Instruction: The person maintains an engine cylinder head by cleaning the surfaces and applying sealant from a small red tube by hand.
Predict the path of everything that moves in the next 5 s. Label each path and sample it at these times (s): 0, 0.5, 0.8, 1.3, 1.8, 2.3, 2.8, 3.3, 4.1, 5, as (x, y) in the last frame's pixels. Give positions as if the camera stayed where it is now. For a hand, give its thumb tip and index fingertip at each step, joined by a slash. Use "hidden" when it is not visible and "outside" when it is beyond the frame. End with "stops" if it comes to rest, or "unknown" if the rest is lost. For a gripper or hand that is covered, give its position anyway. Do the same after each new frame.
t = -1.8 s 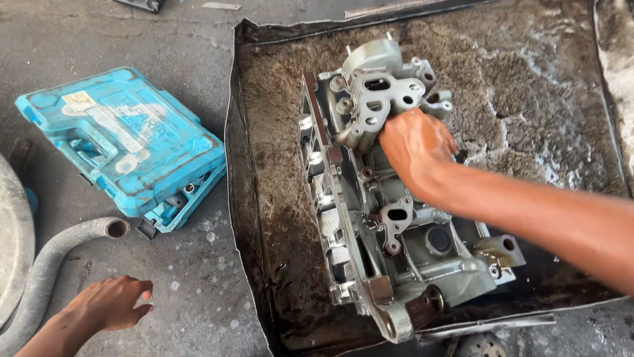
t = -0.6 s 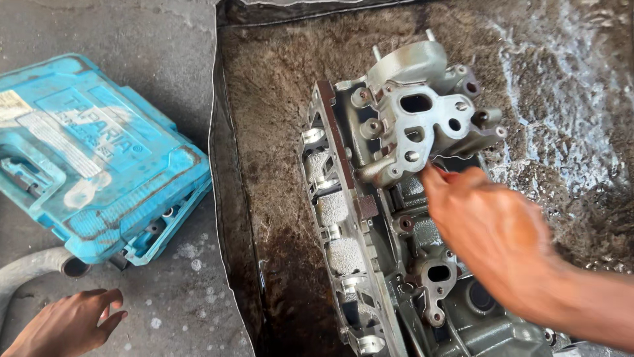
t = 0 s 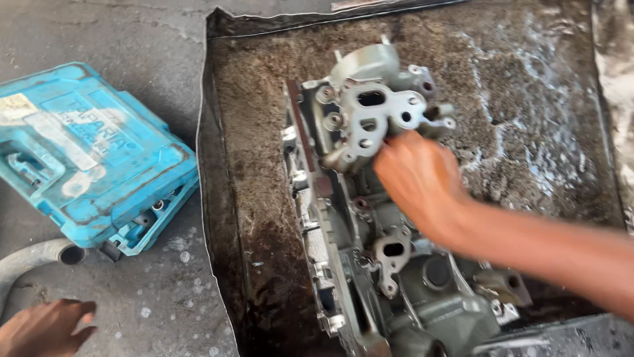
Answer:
red folded sandpaper strip: hidden hidden hidden (381, 165) (385, 202) (382, 186) (378, 184) (382, 184) hidden hidden
left hand: (100, 328)/(92, 320) (114, 317)/(111, 304) (122, 289)/(119, 274) (110, 290)/(106, 283) (324, 165)/(295, 135) (344, 139)/(325, 117) (356, 135)/(321, 111) (364, 135)/(317, 109) (363, 139)/(315, 114) (366, 136)/(315, 114)
right hand: (409, 170)/(408, 164) (396, 168)/(402, 170) (376, 181)/(367, 177) (409, 136)/(389, 168) (420, 178)/(388, 201) (405, 182)/(407, 211) (377, 179)/(396, 198) (378, 193)/(392, 199) (372, 199)/(367, 196) (402, 209)/(386, 180)

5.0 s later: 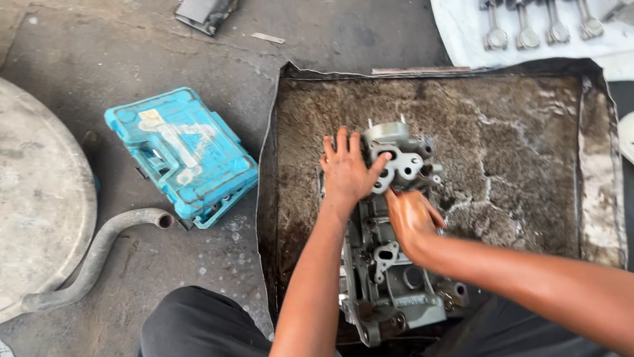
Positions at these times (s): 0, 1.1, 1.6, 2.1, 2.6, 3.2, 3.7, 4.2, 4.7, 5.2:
red folded sandpaper strip: hidden hidden hidden hidden (398, 235) (399, 234) hidden hidden hidden (382, 198)
right hand: (408, 211)/(400, 187) (393, 211)/(391, 191) (393, 221)/(390, 184) (388, 208)/(388, 187) (391, 208)/(384, 193) (391, 208)/(383, 173) (392, 219)/(393, 187) (408, 213)/(395, 183) (400, 211)/(403, 208) (377, 205)/(371, 195)

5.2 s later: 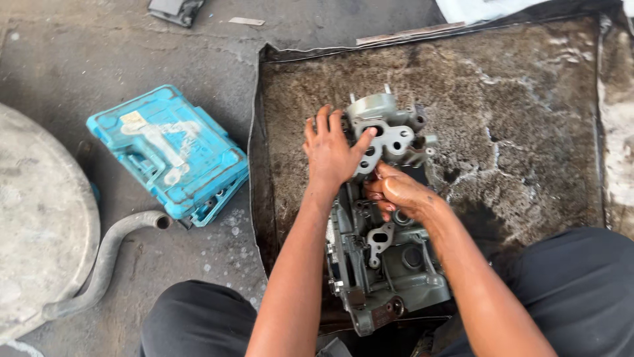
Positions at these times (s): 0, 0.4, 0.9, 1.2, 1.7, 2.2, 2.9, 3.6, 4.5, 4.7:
red folded sandpaper strip: (373, 178) (382, 168) (377, 170) (375, 170) (385, 165) hidden hidden hidden hidden (390, 163)
right hand: (368, 186)/(362, 177) (381, 170)/(388, 175) (379, 160)/(374, 163) (384, 159)/(382, 178) (384, 162)/(383, 174) (381, 184)/(376, 174) (400, 187)/(396, 168) (401, 185)/(391, 158) (401, 187)/(402, 181) (405, 180)/(392, 154)

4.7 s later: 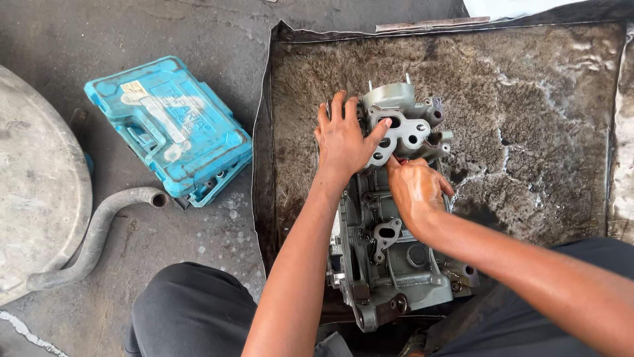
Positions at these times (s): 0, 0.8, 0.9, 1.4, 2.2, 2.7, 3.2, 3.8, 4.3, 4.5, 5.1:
red folded sandpaper strip: (400, 161) (393, 166) (392, 167) (387, 171) (390, 169) (386, 177) (386, 176) (387, 176) (397, 179) (391, 177) (404, 178)
right hand: (414, 180)/(403, 152) (405, 192)/(393, 162) (398, 195)/(388, 167) (383, 174)/(385, 168) (380, 175)/(383, 162) (386, 172)/(388, 166) (393, 187)/(389, 158) (384, 178)/(384, 167) (417, 172)/(395, 169) (395, 166)/(389, 168) (407, 180)/(410, 174)

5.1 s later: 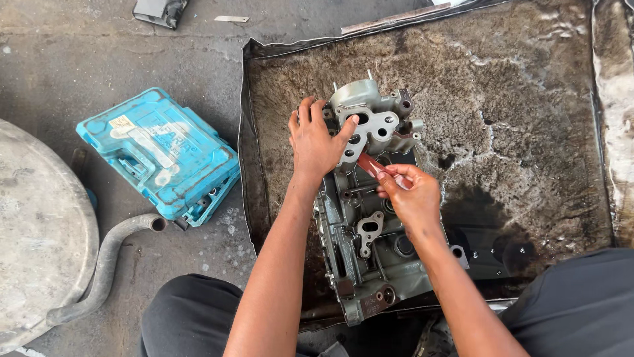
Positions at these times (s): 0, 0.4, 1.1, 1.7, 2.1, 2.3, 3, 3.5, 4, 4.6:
red folded sandpaper strip: (378, 171) (374, 161) (364, 167) (370, 160) (374, 156) (375, 154) (370, 156) (365, 158) (402, 171) (401, 165)
left hand: (355, 121)/(320, 101) (356, 121)/(321, 100) (354, 123)/(320, 103) (355, 124)/(320, 104) (354, 124)/(321, 105) (355, 124)/(321, 104) (360, 120)/(325, 102) (359, 120)/(323, 100) (357, 119)/(322, 100) (393, 183)/(392, 166)
right hand: (381, 172)/(384, 166) (383, 174)/(385, 164) (369, 181)/(364, 157) (372, 186)/(359, 156) (373, 169)/(369, 157) (382, 174)/(378, 161) (387, 174)/(378, 157) (376, 166)/(364, 153) (406, 179)/(406, 168) (426, 162)/(421, 147)

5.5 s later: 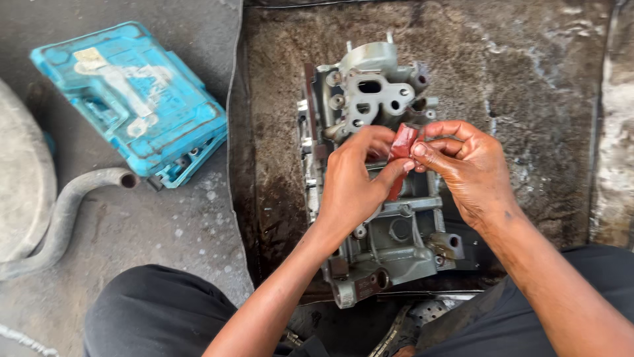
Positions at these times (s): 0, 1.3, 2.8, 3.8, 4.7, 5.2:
red folded sandpaper strip: (400, 157) (402, 152) (380, 154) (397, 187) (376, 135) (372, 142)
left hand: (409, 167)/(393, 144) (387, 152)/(387, 137) (373, 140)/(375, 141) (384, 155)/(385, 164) (343, 112)/(332, 104) (344, 114)/(335, 110)
right hand: (419, 147)/(422, 134) (422, 145)/(420, 137) (386, 167)/(382, 164) (392, 179)/(394, 184) (376, 127)/(383, 126) (373, 120)/(378, 120)

